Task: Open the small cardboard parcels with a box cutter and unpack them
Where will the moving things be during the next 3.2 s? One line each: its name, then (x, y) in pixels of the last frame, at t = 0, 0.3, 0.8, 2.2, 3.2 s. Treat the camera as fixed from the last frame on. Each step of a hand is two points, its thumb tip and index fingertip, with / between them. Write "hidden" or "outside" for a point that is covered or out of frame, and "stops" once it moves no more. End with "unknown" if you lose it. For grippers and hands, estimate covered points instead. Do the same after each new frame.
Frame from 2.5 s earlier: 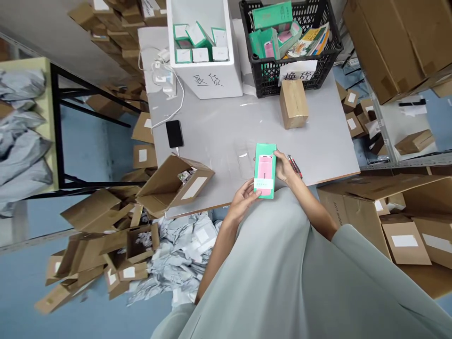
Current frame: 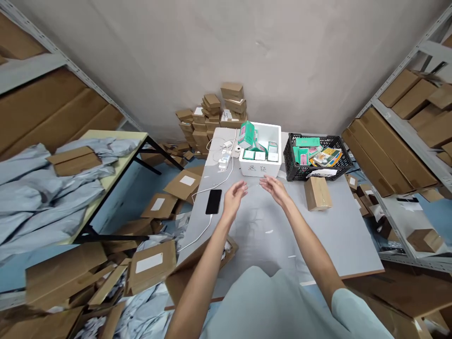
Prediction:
green product box with pink picture: (246, 135) (238, 150) stops
left hand: (245, 184)/(244, 181) (240, 213)/(239, 208) (241, 218)/(241, 213) (269, 233)/(268, 224) (246, 215)/(243, 210)
right hand: (264, 176)/(264, 175) (260, 198)/(260, 197) (250, 208)/(250, 207) (272, 228)/(266, 225) (261, 209)/(258, 205)

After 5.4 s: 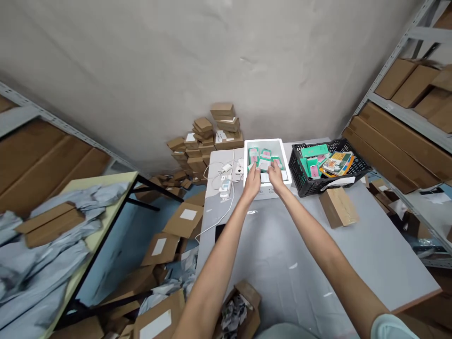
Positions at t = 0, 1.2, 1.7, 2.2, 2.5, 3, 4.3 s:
open cardboard box with crumpled paper: (237, 311) (235, 318) outside hidden outside hidden hidden
left hand: (262, 167)/(262, 161) outside outside unknown
right hand: (268, 163)/(272, 157) (266, 315)/(265, 289) outside unknown

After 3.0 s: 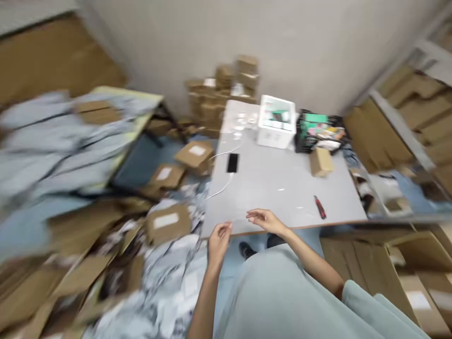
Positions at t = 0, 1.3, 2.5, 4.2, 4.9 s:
medium taped cardboard parcel: hidden (417, 297) (417, 297) (437, 296) (417, 239)
left hand: (234, 222)/(231, 226) (353, 208)/(345, 203) outside/(446, 293) (437, 279)/(432, 265) (410, 234)/(396, 214)
right hand: (249, 220)/(247, 216) (347, 208)/(343, 204) (449, 297)/(438, 293) outside (444, 253)/(443, 240)

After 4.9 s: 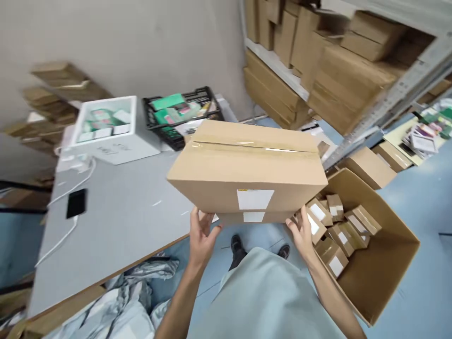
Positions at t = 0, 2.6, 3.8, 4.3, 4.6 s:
large taped cardboard parcel: (247, 169) (108, 195) (114, 213) stops
medium taped cardboard parcel: (253, 216) (175, 185) (187, 200) stops
left hand: (222, 220)/(205, 200) (57, 228)/(77, 224) unknown
right hand: (286, 218)/(296, 196) (116, 211)/(134, 202) (272, 238)/(274, 233) (324, 246)/(322, 240) (329, 238)/(328, 236)

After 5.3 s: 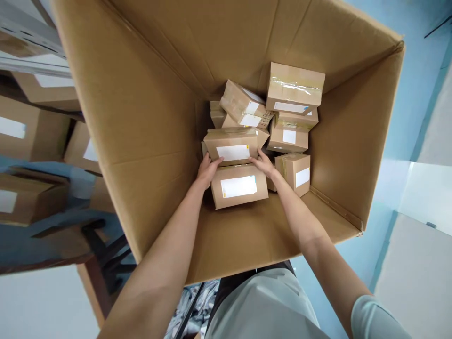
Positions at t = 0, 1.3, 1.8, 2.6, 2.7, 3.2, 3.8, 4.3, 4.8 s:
small parcel with yellow tape: (239, 185) hidden hidden outside outside hidden hidden hidden outside

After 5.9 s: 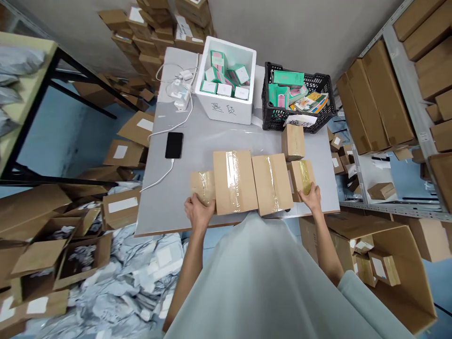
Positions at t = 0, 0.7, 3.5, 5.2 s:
large taped cardboard parcel: (234, 182) (234, 182) (246, 142) (250, 138)
medium taped cardboard parcel: (272, 184) (272, 184) (278, 150) (283, 145)
small parcel with clear tape: (203, 186) (198, 195) (220, 145) (221, 146)
small parcel with yellow tape: (302, 178) (303, 169) (193, 144) (193, 147)
small narrow cardboard parcel: (293, 141) (293, 141) hidden (241, 200)
left hand: (213, 200)/(194, 194) (219, 200)/(207, 188) (184, 150)/(180, 151) (208, 188)/(208, 186)
right hand: (297, 190)/(311, 183) (296, 194)/(322, 172) unknown

